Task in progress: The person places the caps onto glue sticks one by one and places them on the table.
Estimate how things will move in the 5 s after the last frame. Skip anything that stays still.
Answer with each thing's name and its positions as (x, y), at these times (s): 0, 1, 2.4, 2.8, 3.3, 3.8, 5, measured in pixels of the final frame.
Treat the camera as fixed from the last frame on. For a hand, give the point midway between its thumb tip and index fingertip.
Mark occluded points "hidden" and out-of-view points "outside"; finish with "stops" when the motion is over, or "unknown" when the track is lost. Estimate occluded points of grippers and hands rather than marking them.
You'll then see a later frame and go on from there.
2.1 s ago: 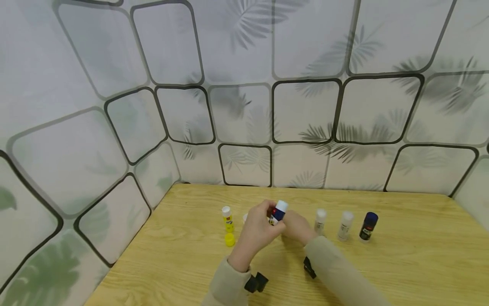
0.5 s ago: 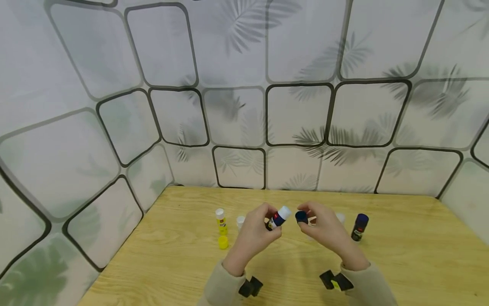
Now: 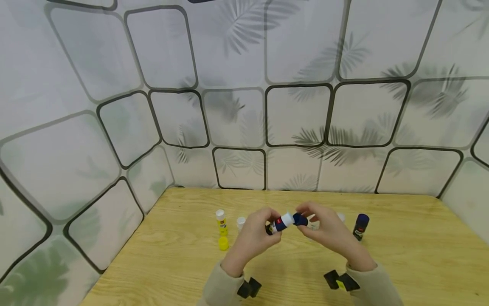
dark blue cap: (300, 220) (297, 223) (296, 219) (297, 220) (296, 221) (297, 218) (290, 219)

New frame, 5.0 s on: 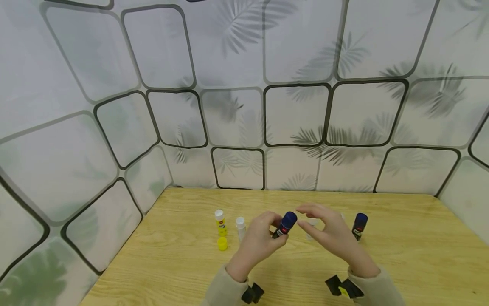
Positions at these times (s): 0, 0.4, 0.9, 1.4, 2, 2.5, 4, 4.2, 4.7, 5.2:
left hand: (286, 229) (281, 226) (291, 220) (291, 223) (290, 225) (291, 225) (253, 216) (249, 216) (245, 220) (244, 228)
right hand: (297, 217) (314, 224) (322, 227) (317, 229) (315, 229) (315, 229) (313, 230) stops

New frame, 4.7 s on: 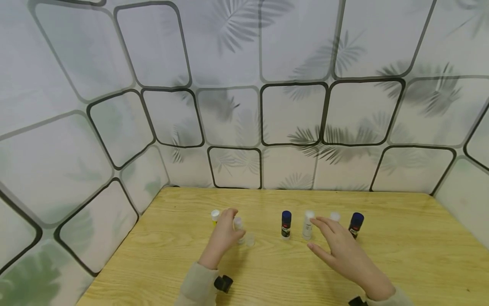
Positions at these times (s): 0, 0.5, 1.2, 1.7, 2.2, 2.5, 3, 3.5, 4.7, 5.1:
white glue stick: (239, 229) (239, 229) (239, 228) (241, 220) (243, 213) (241, 212) (238, 210) (235, 209) (240, 213) (243, 214)
clear plastic cap: (250, 241) (250, 241) (250, 241) (250, 241) (250, 241) (250, 241) (250, 241) (250, 241) (254, 244) (262, 220)
left hand: (241, 220) (241, 228) (241, 229) (243, 221) (243, 215) (242, 213) (239, 212) (237, 211) (241, 214) (243, 216)
right hand: (308, 231) (307, 231) (307, 232) (306, 232) (301, 232) (289, 228) (260, 222) (247, 220) (254, 244) (259, 221)

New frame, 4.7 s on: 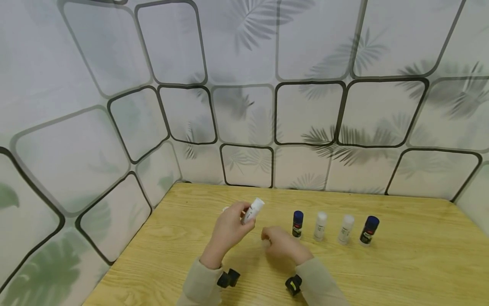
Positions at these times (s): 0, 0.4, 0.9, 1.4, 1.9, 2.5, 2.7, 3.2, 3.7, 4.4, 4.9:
white glue stick: (254, 211) (257, 212) (260, 217) (262, 220) (263, 222) (265, 222) (266, 222) (268, 222) (269, 221) (263, 221) (262, 221)
clear plastic cap: (265, 242) (274, 219) (277, 216) (278, 215) (276, 215) (277, 216) (276, 217) (277, 218) (277, 214) (268, 212) (264, 212)
left hand: (253, 213) (256, 215) (260, 220) (261, 223) (263, 225) (266, 225) (267, 225) (269, 225) (272, 225) (267, 221) (266, 222)
right hand: (264, 243) (270, 220) (274, 216) (275, 217) (276, 215) (276, 215) (276, 216) (277, 217) (278, 214) (291, 216) (316, 226)

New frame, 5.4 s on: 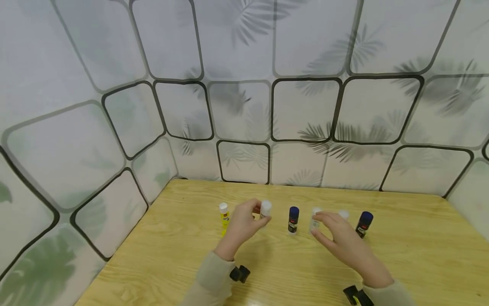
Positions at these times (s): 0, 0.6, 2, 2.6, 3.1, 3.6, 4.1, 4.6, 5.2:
white glue stick: (264, 212) (273, 215) (272, 222) stops
yellow glue stick: (225, 217) (225, 217) (225, 217) (225, 217) (225, 217) (225, 217) (229, 216) (227, 211) (221, 200)
left hand: (268, 213) (274, 216) (274, 220) (263, 208) (232, 200) (225, 207) (226, 216) (223, 208) (221, 198)
right hand: (310, 224) (308, 226) (306, 229) (306, 230) (306, 230) (306, 231) (305, 231) (303, 233) (297, 235)

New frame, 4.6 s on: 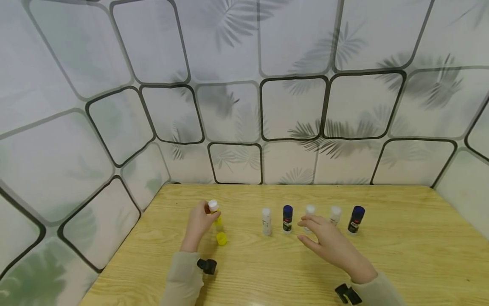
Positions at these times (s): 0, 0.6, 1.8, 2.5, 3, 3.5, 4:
yellow glue stick: (215, 214) (210, 204) (203, 201) (206, 203) (209, 204) (213, 205) (223, 210)
yellow cap: (222, 239) (222, 239) (222, 239) (218, 241) (221, 240) (240, 232) (268, 221)
left hand: (217, 210) (213, 201) (208, 202) (212, 203) (214, 204) (218, 205) (228, 210)
right hand: (296, 231) (291, 234) (222, 234) (219, 245) (221, 242) (236, 233) (264, 222)

